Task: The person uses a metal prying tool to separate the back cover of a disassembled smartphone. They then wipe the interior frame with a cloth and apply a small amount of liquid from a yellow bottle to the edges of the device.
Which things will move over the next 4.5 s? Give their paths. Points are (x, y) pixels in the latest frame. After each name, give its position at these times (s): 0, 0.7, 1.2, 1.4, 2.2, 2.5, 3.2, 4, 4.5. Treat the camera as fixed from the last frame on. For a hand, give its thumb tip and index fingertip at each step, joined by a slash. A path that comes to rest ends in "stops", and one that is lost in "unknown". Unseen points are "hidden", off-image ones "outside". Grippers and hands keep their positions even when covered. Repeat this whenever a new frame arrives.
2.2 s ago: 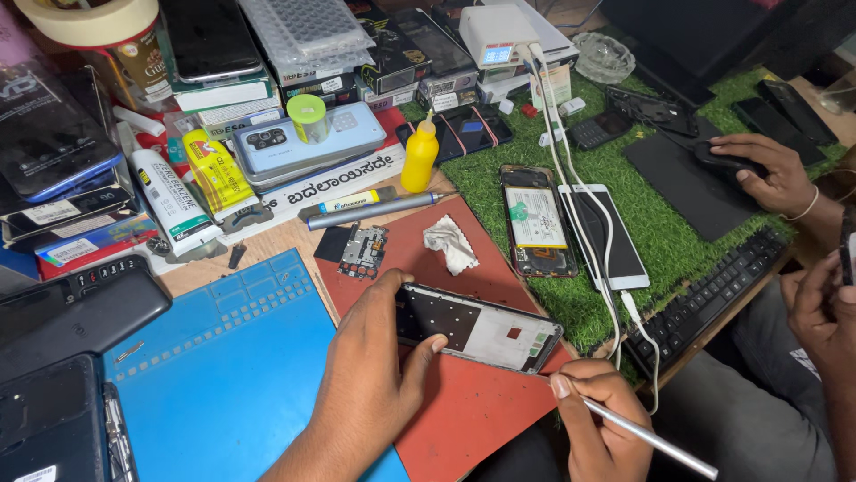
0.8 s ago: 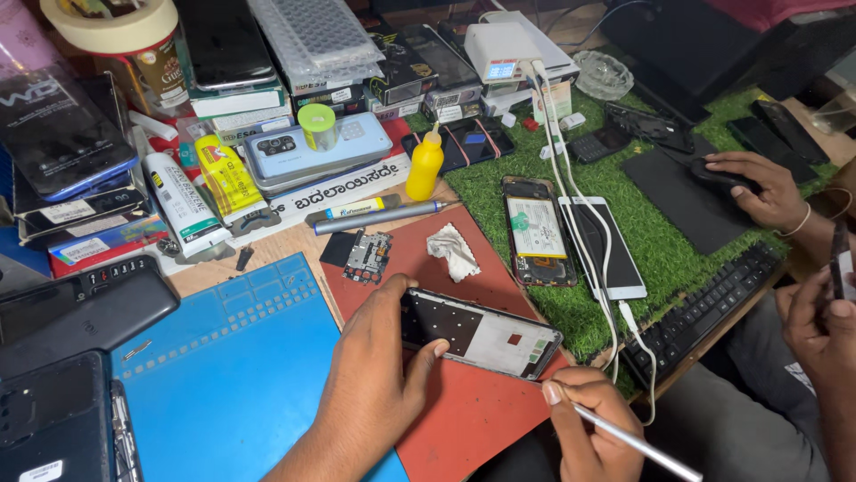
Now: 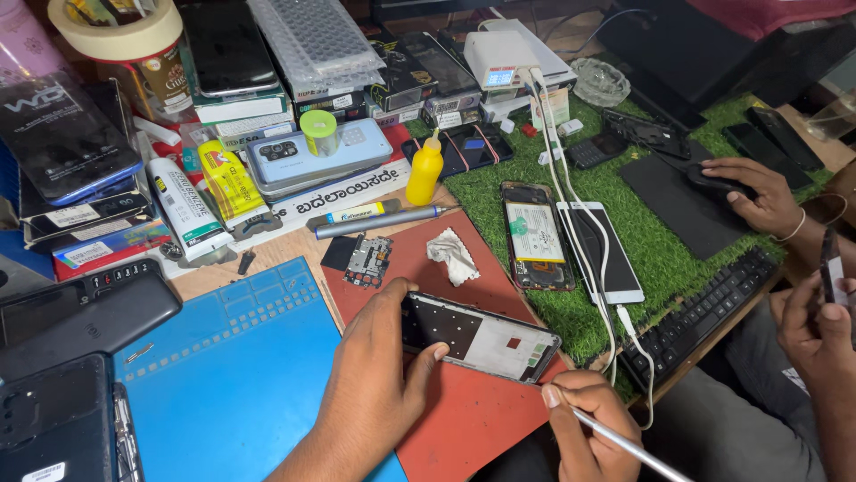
disassembled smartphone frame: (476, 337) (476, 338) (475, 338) (473, 334) (458, 327) (458, 325) (459, 326) (469, 335) (470, 334)
silver metal prying knife: (618, 439) (616, 438) (624, 436) (631, 421) (563, 391) (582, 384) (552, 388) (631, 380) (622, 385)
left hand: (439, 348)/(407, 283) (440, 348)/(408, 284) (440, 348)/(407, 284) (441, 350)/(406, 290) (441, 352)/(398, 276) (441, 351)/(399, 276) (440, 353)/(397, 282) (444, 359)/(411, 304) (445, 359)/(412, 309)
right hand: (552, 397)/(558, 404) (549, 396)/(555, 404) (560, 396)/(562, 398) (613, 398)/(600, 374) (545, 372)/(547, 365) (541, 362)/(567, 365) (528, 376)/(544, 372) (574, 373)/(565, 357) (566, 371)/(563, 359)

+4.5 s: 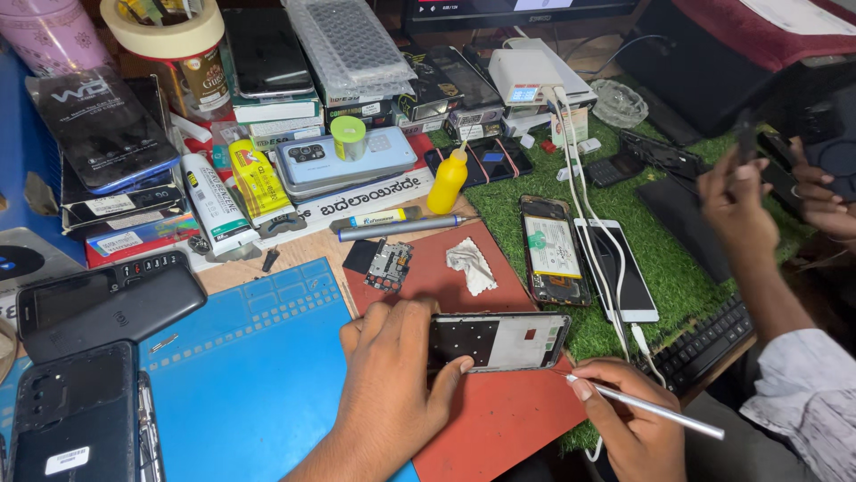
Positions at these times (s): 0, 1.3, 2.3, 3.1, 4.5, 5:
silver metal prying knife: (637, 403) (599, 405) (624, 412) (561, 385) (548, 388) (503, 389)
left hand: (465, 365)/(435, 314) (457, 346)/(439, 317) (434, 342)/(437, 321) stops
right hand: (579, 386)/(577, 373) (542, 392)/(540, 377) (540, 386)/(537, 374) (520, 390)/(516, 375) (506, 390)/(504, 383) (467, 389)/(463, 378)

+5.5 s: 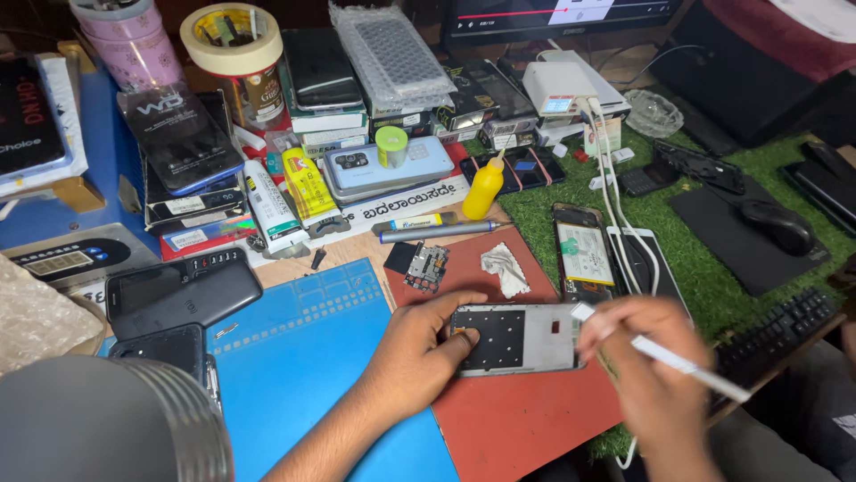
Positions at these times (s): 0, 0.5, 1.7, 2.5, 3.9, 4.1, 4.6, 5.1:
disassembled smartphone frame: (516, 339) (464, 314) (425, 347) stops
silver metal prying knife: (653, 349) (566, 302) (575, 309) stops
small white cloth: (504, 269) (504, 269) (533, 301) (494, 342) (511, 283) (483, 367) (546, 302) (551, 331)
left hand: (469, 342)/(479, 304) (412, 273)/(420, 262) (351, 253)/(411, 246) (361, 249)/(406, 249) (394, 249)/(432, 260) (379, 240)/(428, 252) (388, 245)/(430, 261) (389, 243)/(430, 257)
right hand: (597, 326)/(601, 320) (583, 319)/(552, 294) (559, 306)/(539, 294) (515, 342)/(496, 339) (527, 313)/(511, 311) (510, 365)/(487, 358) (563, 325)/(542, 316) (576, 342)/(559, 331)

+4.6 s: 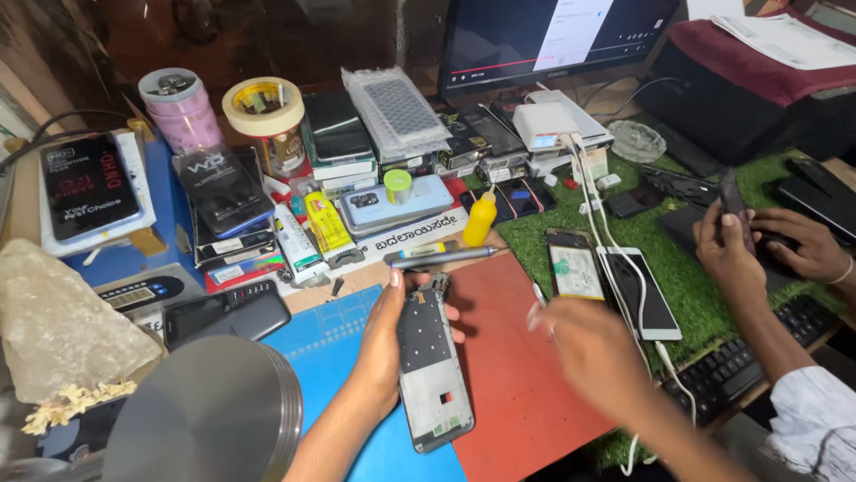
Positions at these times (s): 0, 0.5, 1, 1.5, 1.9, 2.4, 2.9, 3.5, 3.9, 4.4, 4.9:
small white cloth: (535, 317) (542, 343) (530, 333) (511, 384) (500, 365) (481, 447) (492, 463) (483, 385) (472, 333) (515, 338) hidden
left hand: (392, 274)/(430, 285) (393, 272)/(430, 282) (394, 270)/(429, 282) (391, 271)/(426, 282) (378, 268)/(420, 277) (372, 264)/(417, 271) (375, 262)/(418, 271) (369, 266)/(417, 273) (347, 268)/(417, 263) (377, 266)/(433, 274) (379, 262)/(429, 268)
right hand: (551, 338)/(532, 330) (565, 352)/(549, 343) (547, 350)/(529, 338) (531, 392)/(516, 384) (517, 395)/(501, 390) (488, 461)/(487, 447) (501, 481)/(500, 468) (508, 407)/(495, 393) (489, 354)/(480, 351) (534, 371)/(519, 366) (487, 395)/(469, 382)

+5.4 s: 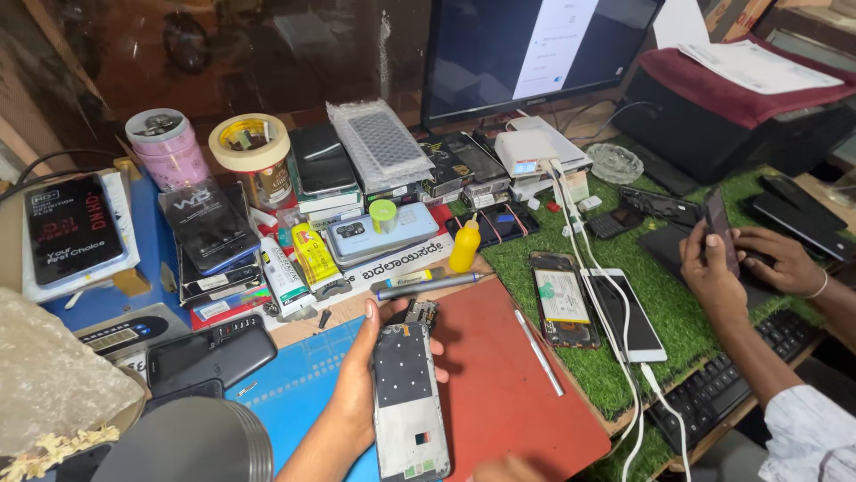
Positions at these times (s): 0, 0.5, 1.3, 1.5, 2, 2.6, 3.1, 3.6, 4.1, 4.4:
small white cloth: hidden hidden (537, 437) (534, 447) (524, 473) hidden hidden (513, 404) (516, 423) (535, 384)
right hand: (468, 451)/(450, 440) (510, 441)/(493, 427) (556, 451)/(542, 436) (532, 479)/(518, 462) (543, 477)/(527, 463) outside/(477, 473) (548, 456)/(534, 440) (540, 414)/(518, 395) (534, 432)/(516, 424) (562, 405)/(543, 388)

